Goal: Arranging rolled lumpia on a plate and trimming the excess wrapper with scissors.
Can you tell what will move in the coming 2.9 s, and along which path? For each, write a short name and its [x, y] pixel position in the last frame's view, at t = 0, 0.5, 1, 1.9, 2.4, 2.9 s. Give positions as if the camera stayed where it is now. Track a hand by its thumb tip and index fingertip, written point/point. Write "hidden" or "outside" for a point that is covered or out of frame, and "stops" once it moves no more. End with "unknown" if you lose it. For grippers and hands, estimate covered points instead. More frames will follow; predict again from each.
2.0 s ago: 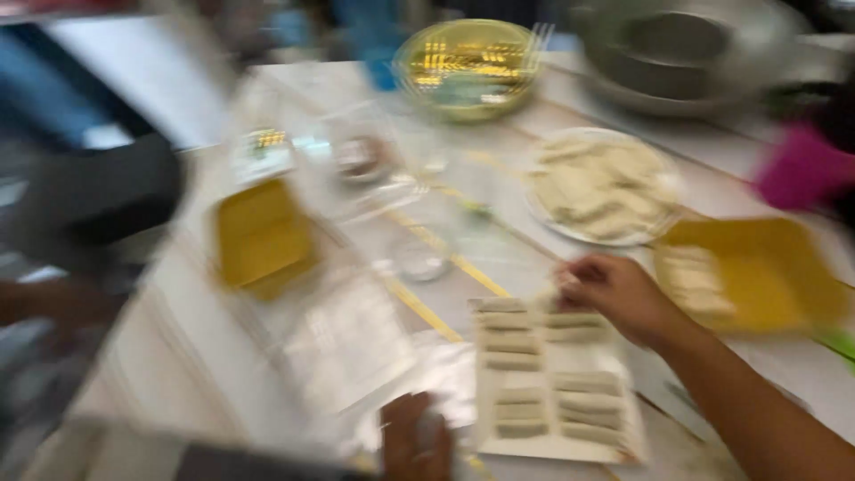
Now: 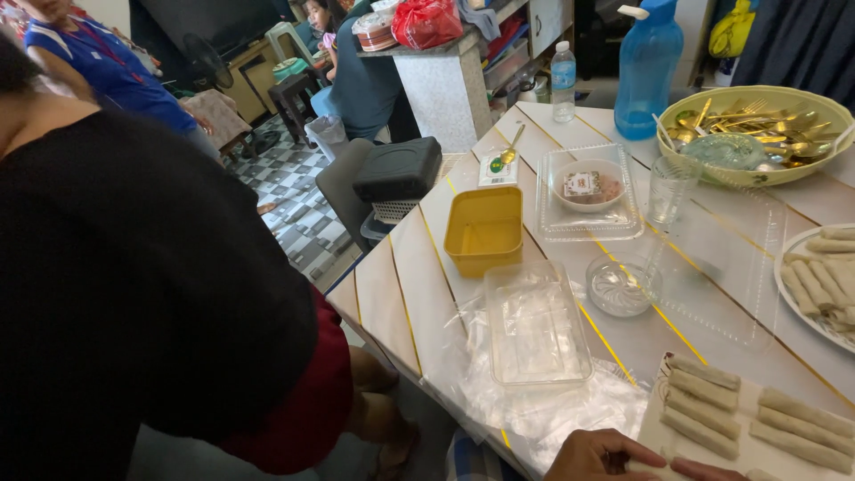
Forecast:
rolled lumpia: [653, 472] [657, 473] [667, 471] outside outside outside
left hand: [655, 479]/[660, 461] outside/[662, 463] outside/[666, 459] outside/[678, 469] outside/[678, 480] outside

